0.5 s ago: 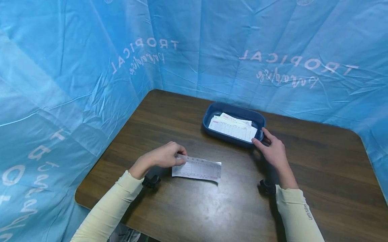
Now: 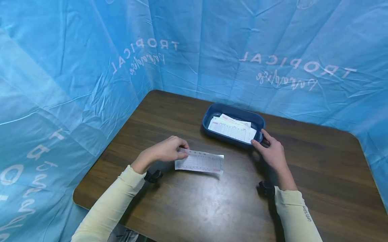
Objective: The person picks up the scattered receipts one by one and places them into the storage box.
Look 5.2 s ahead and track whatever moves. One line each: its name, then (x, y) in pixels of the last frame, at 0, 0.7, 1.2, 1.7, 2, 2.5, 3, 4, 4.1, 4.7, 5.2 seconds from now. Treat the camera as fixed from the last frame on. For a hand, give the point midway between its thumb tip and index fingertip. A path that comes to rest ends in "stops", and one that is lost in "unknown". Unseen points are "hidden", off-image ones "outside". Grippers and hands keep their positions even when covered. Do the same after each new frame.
white printed receipt: (200, 162) (206, 156) (208, 154) (209, 151) (210, 148) (211, 143) (211, 141) (213, 136) (214, 135) (215, 132) (217, 129)
left hand: (189, 155) (196, 148) (198, 146) (199, 142) (199, 140) (201, 136) (201, 133) (203, 129) (204, 128) (205, 125) (206, 122)

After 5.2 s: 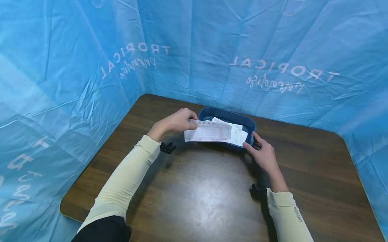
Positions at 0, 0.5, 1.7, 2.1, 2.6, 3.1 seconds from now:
white printed receipt: (209, 132) (210, 128) (221, 122) (225, 122) (226, 125) hidden
left hand: (198, 125) (200, 122) (211, 117) (215, 117) (216, 119) unknown

